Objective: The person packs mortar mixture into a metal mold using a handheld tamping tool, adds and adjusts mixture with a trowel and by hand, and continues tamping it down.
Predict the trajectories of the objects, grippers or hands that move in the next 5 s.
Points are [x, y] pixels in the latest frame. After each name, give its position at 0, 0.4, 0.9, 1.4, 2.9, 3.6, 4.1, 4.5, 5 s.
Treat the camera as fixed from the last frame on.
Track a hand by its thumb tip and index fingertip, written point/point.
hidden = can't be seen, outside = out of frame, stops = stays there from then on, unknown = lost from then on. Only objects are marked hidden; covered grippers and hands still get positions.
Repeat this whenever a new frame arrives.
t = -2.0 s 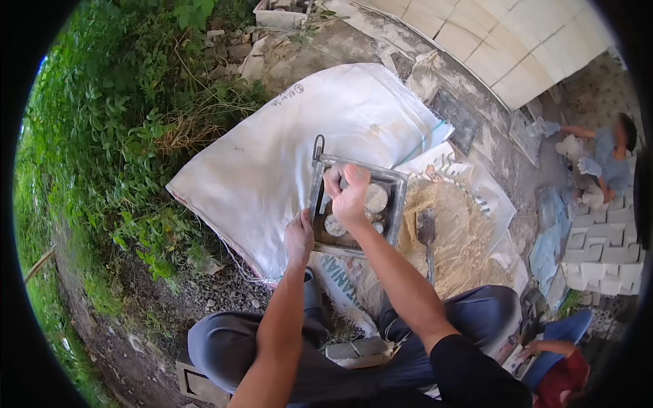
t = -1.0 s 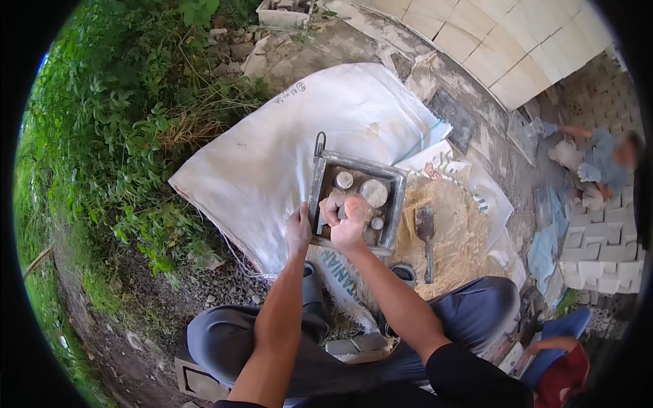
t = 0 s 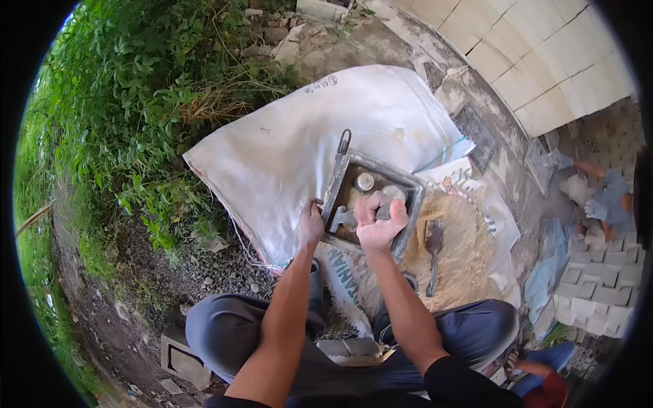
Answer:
metal tamping tool: [357, 216] [362, 208] [372, 171] [396, 175] [380, 188] [396, 193] [362, 200] [376, 194] [373, 194]
right hand: [402, 200]/[372, 220] [419, 189]/[387, 209] [412, 139]/[394, 164] [480, 138]/[438, 156] [433, 148]/[399, 176] [451, 150]/[421, 178] [384, 172]/[374, 187] [424, 160]/[393, 182] [422, 186]/[390, 197]

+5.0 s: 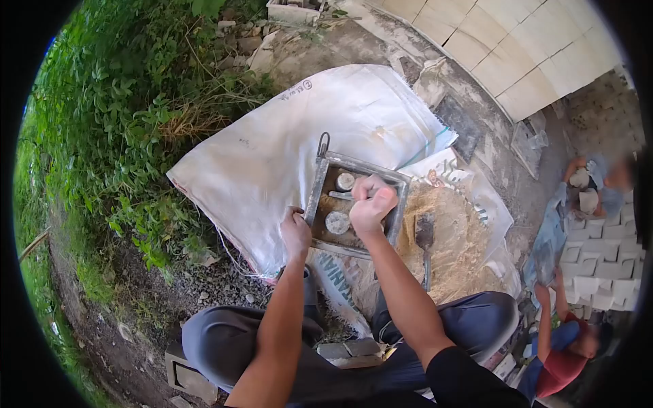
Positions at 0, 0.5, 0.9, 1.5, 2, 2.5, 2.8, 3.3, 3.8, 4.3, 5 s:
metal tamping tool: [348, 196] [370, 193] [371, 200] [398, 209] [393, 227] [401, 236] [393, 243] [418, 253] [399, 239] [456, 239] [439, 223]
left hand: [295, 216]/[302, 214] [295, 214]/[301, 212] [292, 214]/[299, 213] [295, 214]/[301, 211] [370, 246]/[356, 217] [360, 243]/[356, 235] [364, 242]/[356, 233] [363, 244]/[356, 236] [364, 242]/[356, 233] [374, 244]/[365, 228] [386, 234]/[351, 211]
right hand: [396, 183]/[367, 196] [422, 160]/[390, 186] [427, 169]/[392, 188] [467, 173]/[430, 196] [428, 182]/[419, 207] [438, 204]/[427, 225] [422, 215]/[410, 237] [459, 208]/[441, 234] [421, 214]/[405, 235] [495, 176]/[482, 213] [455, 180]/[444, 212]

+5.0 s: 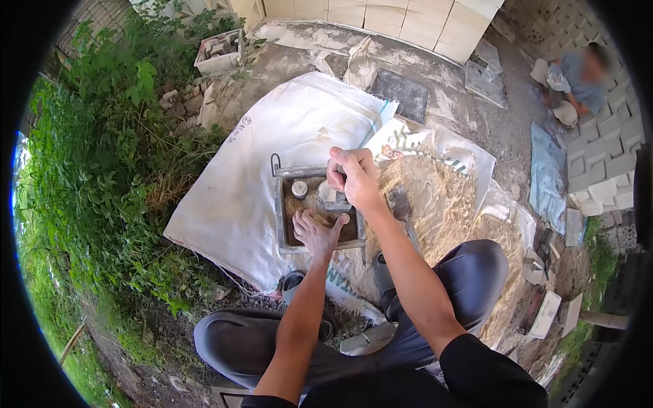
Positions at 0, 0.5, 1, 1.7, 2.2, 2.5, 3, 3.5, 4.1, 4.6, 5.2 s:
metal tamping tool: [340, 194] [338, 210] [328, 207] [325, 204] [337, 206] [334, 206] [341, 205] [330, 205] [335, 205] [344, 205] [353, 174]
left hand: [347, 220]/[308, 212] [345, 219]/[308, 212] [343, 220]/[307, 214] [342, 222]/[308, 212] [345, 222]/[309, 214] [344, 222]/[309, 213] [344, 221]/[309, 211] [343, 222]/[309, 213] [345, 222]/[308, 212] [346, 223]/[308, 212] [323, 210]/[314, 193]
right hand: [336, 151]/[345, 183] [352, 176]/[352, 203] [337, 183]/[340, 205] [326, 166]/[328, 188] [340, 175]/[335, 186] [335, 190]/[338, 203] [346, 170]/[347, 191] [334, 179]/[338, 199] [340, 179]/[344, 197] [343, 178]/[343, 197] [339, 164]/[343, 182]

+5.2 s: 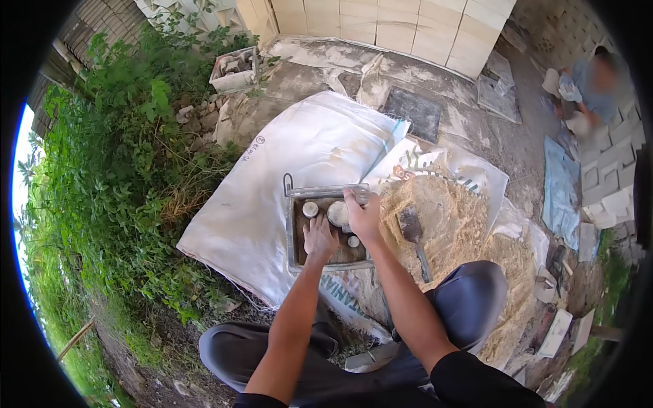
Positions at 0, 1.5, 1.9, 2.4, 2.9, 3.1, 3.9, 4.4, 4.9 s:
metal tamping tool: [359, 199] [341, 203] [352, 196] [334, 145] [300, 173] [295, 180] [283, 171] [336, 178] [332, 178]
left hand: [333, 231]/[325, 214] [333, 236]/[325, 228] [316, 223]/[300, 214] [328, 243]/[310, 220] [325, 245]/[311, 230] stops
right hand: [346, 189]/[349, 207] [322, 153]/[336, 176] [331, 142]/[351, 171] [310, 135]/[324, 158] [298, 152]/[306, 170] [291, 158]/[301, 174] [270, 169]/[279, 181] [331, 155]/[338, 172] [332, 157]/[334, 174]

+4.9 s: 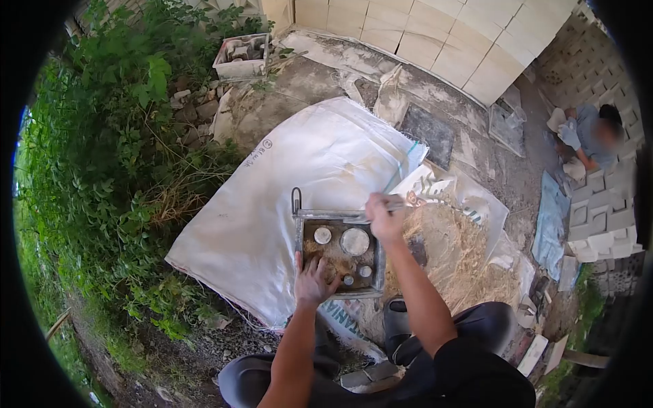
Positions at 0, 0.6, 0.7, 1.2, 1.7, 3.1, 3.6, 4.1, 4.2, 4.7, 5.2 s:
metal tamping tool: [368, 217] [359, 224] [353, 221] [344, 220] [370, 207] [421, 257] [408, 273] [422, 262] [412, 271] [390, 275] [410, 265]
left hand: [339, 275]/[324, 259] [336, 276]/[322, 259] [339, 278]/[325, 261] [336, 275]/[322, 259] [337, 275]/[323, 258] [338, 275]/[323, 259] [338, 276]/[322, 261] [339, 275]/[326, 261] [340, 278]/[329, 263] [367, 282]/[367, 268] [367, 279]/[366, 265]
right hand: [372, 193]/[370, 212] [343, 207]/[351, 224] [338, 207]/[345, 223] [326, 206]/[334, 224] [350, 197]/[357, 215] [418, 242]/[407, 259] [405, 258]/[399, 272] [425, 240]/[416, 260] [409, 251]/[401, 268] [385, 261]/[383, 273] [405, 244]/[397, 265]

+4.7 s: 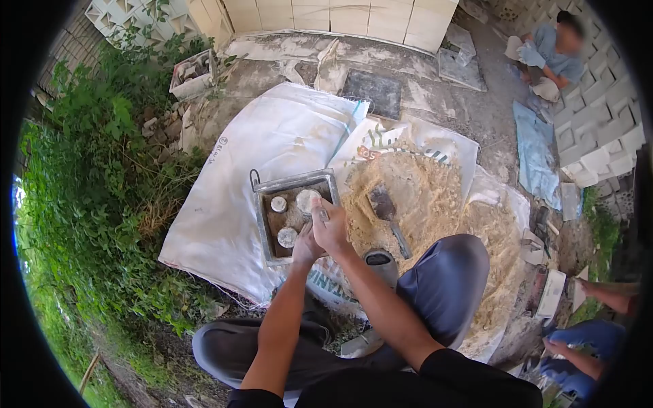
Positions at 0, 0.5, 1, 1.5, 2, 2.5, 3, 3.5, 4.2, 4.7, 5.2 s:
metal tamping tool: [323, 215] [337, 200] [339, 207] [346, 206] [355, 197] [360, 197] [350, 198] [263, 217] [276, 220] [299, 211] [299, 211]
left hand: [327, 237]/[324, 224] [325, 234]/[321, 220] [324, 235]/[318, 221] [323, 234]/[320, 221] [322, 232]/[317, 219] [299, 225]/[287, 212] [295, 229]/[285, 221] [273, 231]/[251, 227] [274, 233]/[254, 229] [313, 242]/[299, 228] [314, 244]/[302, 237]
right hand: [313, 202]/[318, 215] [325, 180]/[325, 203] [329, 187]/[328, 204] [334, 189]/[333, 210] [345, 182]/[339, 199] [352, 182]/[347, 194] [340, 178]/[336, 197] [272, 178]/[272, 200] [280, 175]/[291, 198] [298, 175]/[305, 200] [296, 175]/[309, 198]

